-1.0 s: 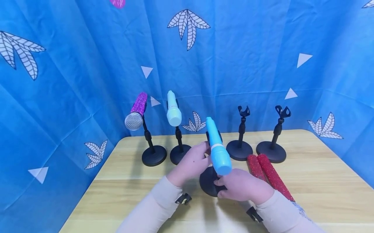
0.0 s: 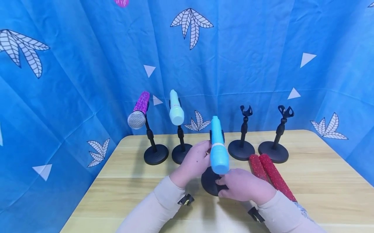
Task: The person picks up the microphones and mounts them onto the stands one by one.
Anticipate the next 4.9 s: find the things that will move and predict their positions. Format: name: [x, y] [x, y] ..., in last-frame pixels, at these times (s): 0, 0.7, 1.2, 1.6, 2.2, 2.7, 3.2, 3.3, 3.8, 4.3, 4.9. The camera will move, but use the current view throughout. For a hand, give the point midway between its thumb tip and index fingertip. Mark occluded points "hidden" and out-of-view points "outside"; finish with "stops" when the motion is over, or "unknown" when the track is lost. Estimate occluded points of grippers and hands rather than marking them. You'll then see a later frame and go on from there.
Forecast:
right hand: [216, 191] [216, 191] [217, 190] [217, 190] [217, 190] [217, 190] [216, 190] [216, 191] [224, 177] [215, 152] [217, 157]

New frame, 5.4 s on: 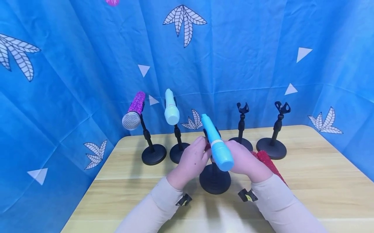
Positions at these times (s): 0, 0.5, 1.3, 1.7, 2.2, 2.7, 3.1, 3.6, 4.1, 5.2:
blue microphone: [217, 143] [215, 137] [214, 130] stops
left hand: [210, 148] [208, 141] [208, 133] [207, 134] stops

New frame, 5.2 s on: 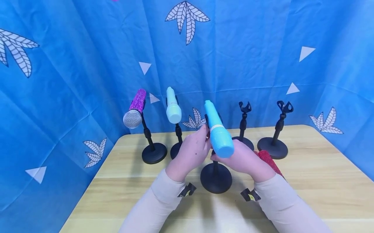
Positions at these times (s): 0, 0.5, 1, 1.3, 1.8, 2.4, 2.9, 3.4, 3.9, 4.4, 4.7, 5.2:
blue microphone: [218, 129] [218, 129] [217, 130] [217, 129] [218, 129] [217, 129] [217, 129] [216, 128] [217, 127] [212, 108] [210, 104] [209, 102]
black round-base microphone stand: [216, 172] [215, 171] [215, 172] [215, 171] [216, 171] [216, 171] [216, 172] [215, 172] [214, 169] [211, 151] [210, 147] [211, 147]
left hand: [210, 136] [210, 136] [210, 136] [210, 135] [210, 136] [208, 135] [204, 145] [204, 188] [205, 191] [202, 165] [200, 157] [202, 155]
right hand: [212, 154] [213, 153] [212, 154] [212, 156] [212, 155] [212, 157] [221, 167] [223, 190] [222, 191] [217, 170] [216, 163] [216, 163]

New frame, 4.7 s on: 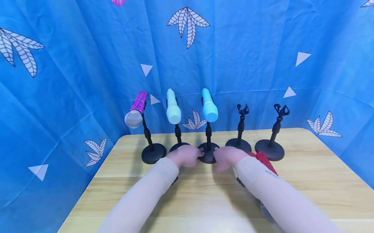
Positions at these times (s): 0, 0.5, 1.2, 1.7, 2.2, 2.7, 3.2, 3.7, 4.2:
red glitter microphone: [252, 155] [252, 155] [252, 155] [252, 155] [266, 189] [261, 187] [262, 171] [269, 146] [264, 123]
black round-base microphone stand: [240, 137] [240, 137] [240, 137] [240, 137] [240, 137] [240, 141] [240, 148] [238, 158] [236, 166]
left hand: [199, 158] [201, 156] [208, 152] [226, 138] [237, 124] [240, 128] [239, 133] [238, 148] [234, 159]
right hand: [214, 163] [215, 164] [225, 156] [253, 170] [255, 179] [252, 178] [253, 162] [254, 145] [245, 128]

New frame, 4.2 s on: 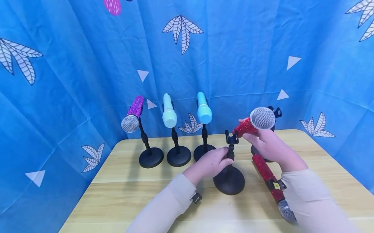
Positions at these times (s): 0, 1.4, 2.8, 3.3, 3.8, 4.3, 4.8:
red glitter microphone: [252, 124] [236, 126] [232, 124] [233, 132] [233, 130] [233, 140] [233, 151]
right hand: [239, 130] [222, 134] [219, 137] stops

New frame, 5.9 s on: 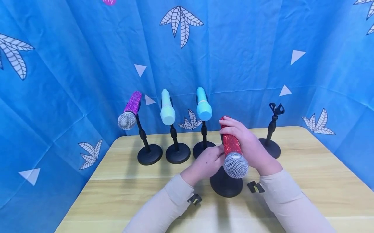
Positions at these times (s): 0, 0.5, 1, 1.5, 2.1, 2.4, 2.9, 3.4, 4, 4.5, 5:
right hand: [221, 139] [221, 142] [228, 138] [235, 164] [232, 190] [232, 191] [232, 188] stops

